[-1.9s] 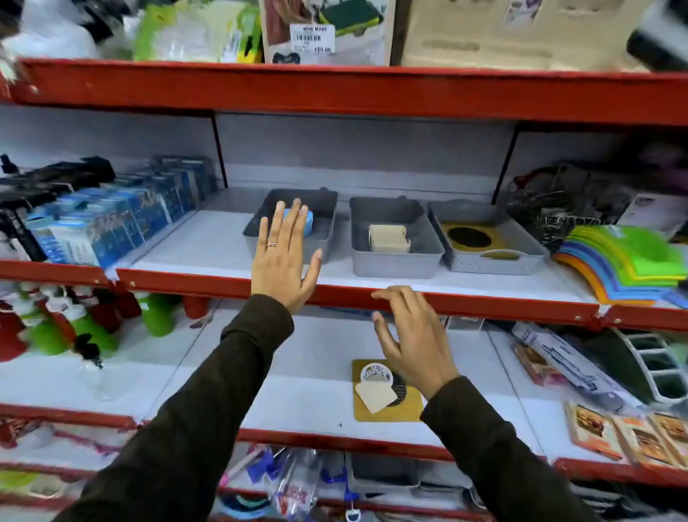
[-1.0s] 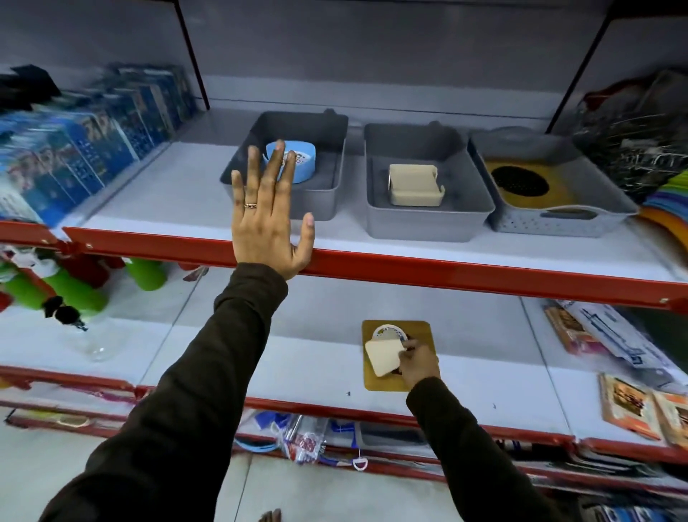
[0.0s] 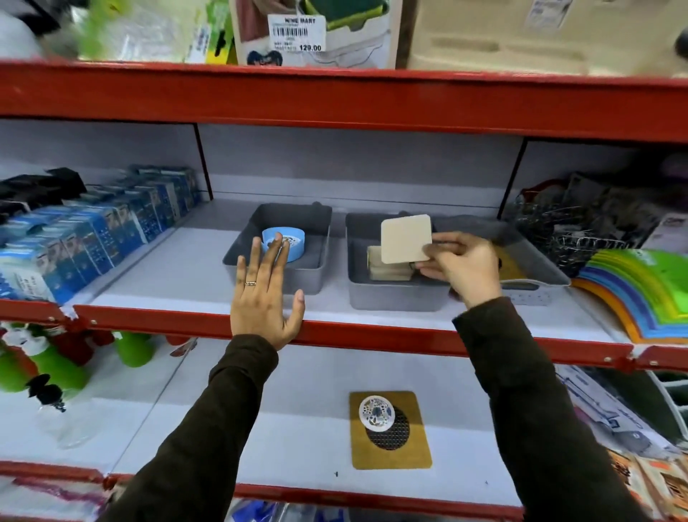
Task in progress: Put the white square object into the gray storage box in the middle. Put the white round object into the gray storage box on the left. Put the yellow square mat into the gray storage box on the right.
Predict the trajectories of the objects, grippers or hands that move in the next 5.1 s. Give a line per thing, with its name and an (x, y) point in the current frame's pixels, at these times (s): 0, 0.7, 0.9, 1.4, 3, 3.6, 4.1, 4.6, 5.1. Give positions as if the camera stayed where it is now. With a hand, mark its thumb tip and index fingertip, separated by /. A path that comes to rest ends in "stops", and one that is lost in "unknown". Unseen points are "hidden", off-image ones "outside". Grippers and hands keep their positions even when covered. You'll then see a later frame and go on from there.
white square coaster: (406, 239) (389, 259) stops
white round patterned disc: (376, 413) (376, 413) (376, 413) (375, 410) (283, 240) stops
yellow square mat with black mesh: (388, 429) (388, 429) (388, 429) (388, 429) (388, 429) (386, 428) (387, 434) (388, 417) (432, 329)
left hand: (298, 288)/(276, 245) (296, 290)/(277, 245) (296, 288)/(277, 243) (297, 288)/(278, 241) (298, 292)/(270, 244) (353, 437)/(355, 405) (351, 452)/(355, 441) (336, 455)/(335, 433) (371, 370)/(362, 340)
right hand: (425, 254)/(428, 244) (410, 249)/(412, 252) (380, 348)/(384, 360) (367, 417)/(393, 402) (306, 223)/(305, 223) (419, 434)/(421, 425) (432, 471)/(428, 450) (443, 496)/(447, 454) (500, 408)/(506, 366)

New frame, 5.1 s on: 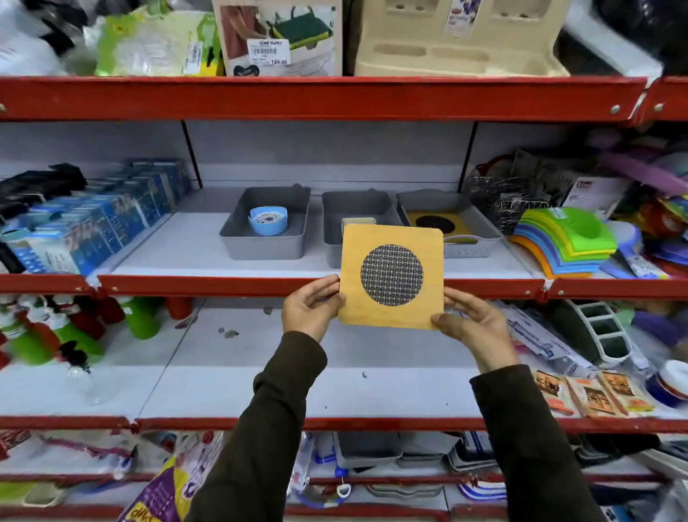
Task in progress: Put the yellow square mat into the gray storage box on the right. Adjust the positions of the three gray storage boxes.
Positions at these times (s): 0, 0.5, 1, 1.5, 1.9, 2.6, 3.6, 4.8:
yellow square mat with black mesh: (391, 276) (455, 216) (442, 228) (440, 229) (440, 229) (440, 229) (440, 229) (440, 218)
gray storage box: (358, 213) (358, 213) (358, 213) (355, 226) stops
left hand: (341, 301)/(335, 282) (426, 218)/(418, 214) (415, 214)/(423, 211) (275, 209)/(274, 205) (264, 230)/(264, 221) (257, 210)/(261, 216) (353, 220)/(350, 223) (444, 236)/(424, 229)
right hand: (434, 321)/(440, 293) (506, 224)/(500, 219) (477, 214)/(472, 217) (341, 199)/(324, 194) (285, 224)/(283, 218) (280, 204)/(276, 202) (367, 223)/(366, 225) (454, 240)/(441, 229)

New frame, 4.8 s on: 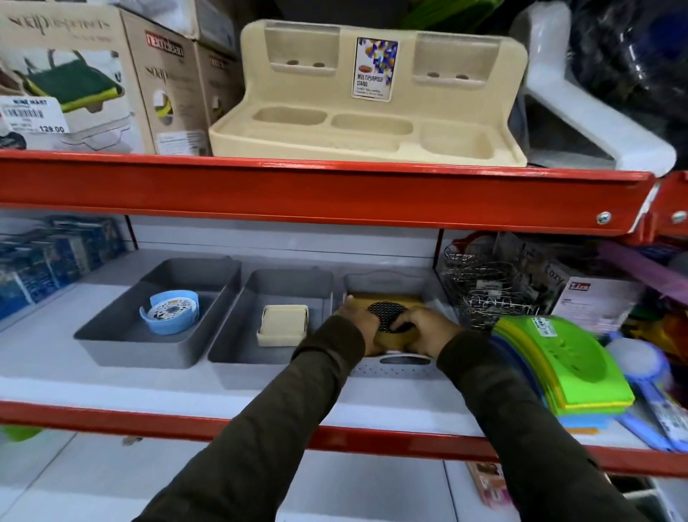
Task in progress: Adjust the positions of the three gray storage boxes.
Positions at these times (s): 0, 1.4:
yellow square mat with black mesh: (388, 317) (346, 389)
gray storage box: (163, 313) (162, 327)
gray storage box: (275, 326) (270, 355)
gray perforated storage box: (393, 324) (360, 392)
left hand: (390, 345)/(369, 329) (128, 408)/(158, 365)
right hand: (406, 349)/(391, 331) (233, 433)/(236, 403)

